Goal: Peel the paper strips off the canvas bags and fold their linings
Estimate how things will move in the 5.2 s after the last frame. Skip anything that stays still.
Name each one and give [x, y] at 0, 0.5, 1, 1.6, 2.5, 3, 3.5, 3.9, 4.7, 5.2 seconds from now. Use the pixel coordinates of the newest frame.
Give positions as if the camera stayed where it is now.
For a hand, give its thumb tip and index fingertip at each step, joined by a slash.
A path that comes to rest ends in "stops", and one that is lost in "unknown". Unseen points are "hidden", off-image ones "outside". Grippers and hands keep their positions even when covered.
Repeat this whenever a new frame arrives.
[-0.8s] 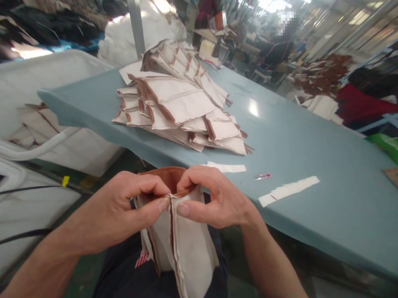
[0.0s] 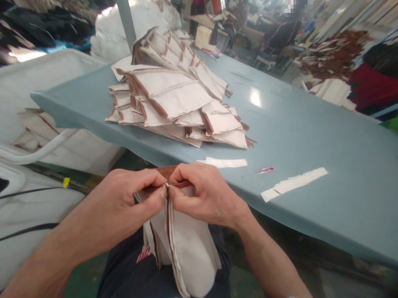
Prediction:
cream canvas bag with brown lining: [177, 230] [176, 228] [171, 229] [167, 231] [168, 234] [171, 231] [171, 233] [163, 236] [154, 239] [153, 236]
left hand: [161, 189]/[161, 205] [160, 190]/[162, 204] [153, 196]/[160, 206] [152, 192]/[149, 207] [150, 193]/[154, 207] unknown
right hand: [172, 192]/[180, 193] [169, 195]/[179, 192] [161, 198]/[173, 195] [167, 193]/[171, 197] [168, 196]/[178, 196] [152, 209]/[177, 208] [151, 202]/[176, 209] [131, 226]/[167, 215] [125, 233]/[159, 219] [144, 207]/[156, 215]

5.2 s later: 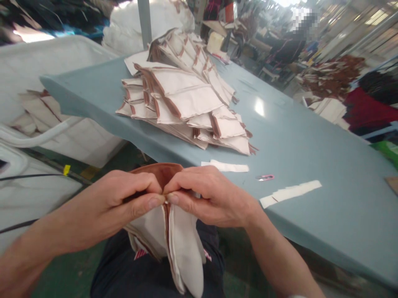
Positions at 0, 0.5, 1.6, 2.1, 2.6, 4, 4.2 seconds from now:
cream canvas bag with brown lining: [169, 228] [171, 225] [173, 235] [170, 232] [178, 217] [182, 213] [179, 213]
left hand: [158, 192]/[144, 214] [170, 193]/[154, 210] [185, 201]/[157, 217] [170, 201]/[125, 218] [152, 180]/[132, 201] [185, 192]/[179, 207] [183, 194]/[178, 209]
right hand: [163, 200]/[171, 208] [173, 192]/[181, 201] [167, 198]/[183, 194] [175, 190]/[191, 190] [203, 176]/[210, 183] [174, 200]/[192, 193] [174, 202]/[191, 197]

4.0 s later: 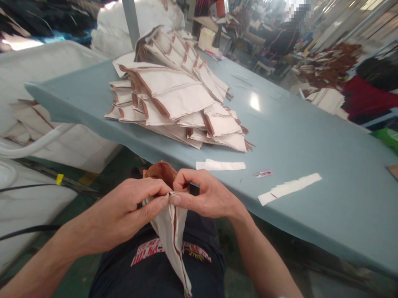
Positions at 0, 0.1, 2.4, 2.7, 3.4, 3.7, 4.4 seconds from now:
cream canvas bag with brown lining: [169, 220] [166, 221] [177, 218] [177, 218] [178, 220] [180, 219] [174, 221]
left hand: [172, 197]/[168, 214] [170, 200]/[167, 216] [160, 197]/[174, 204] [166, 198]/[167, 198] [168, 195]/[161, 207] [174, 191]/[168, 204] [164, 199]/[165, 208]
right hand: [156, 209]/[181, 198] [155, 212]/[180, 202] [179, 176]/[177, 205] [167, 185]/[183, 201] [169, 184]/[187, 200] [170, 185]/[189, 198] [164, 189]/[183, 204]

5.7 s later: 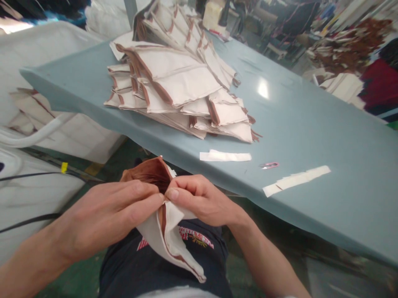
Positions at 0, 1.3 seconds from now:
left hand: [139, 200]/[165, 204] [169, 205]/[150, 224]
right hand: [154, 199]/[178, 207] [168, 205]/[178, 214]

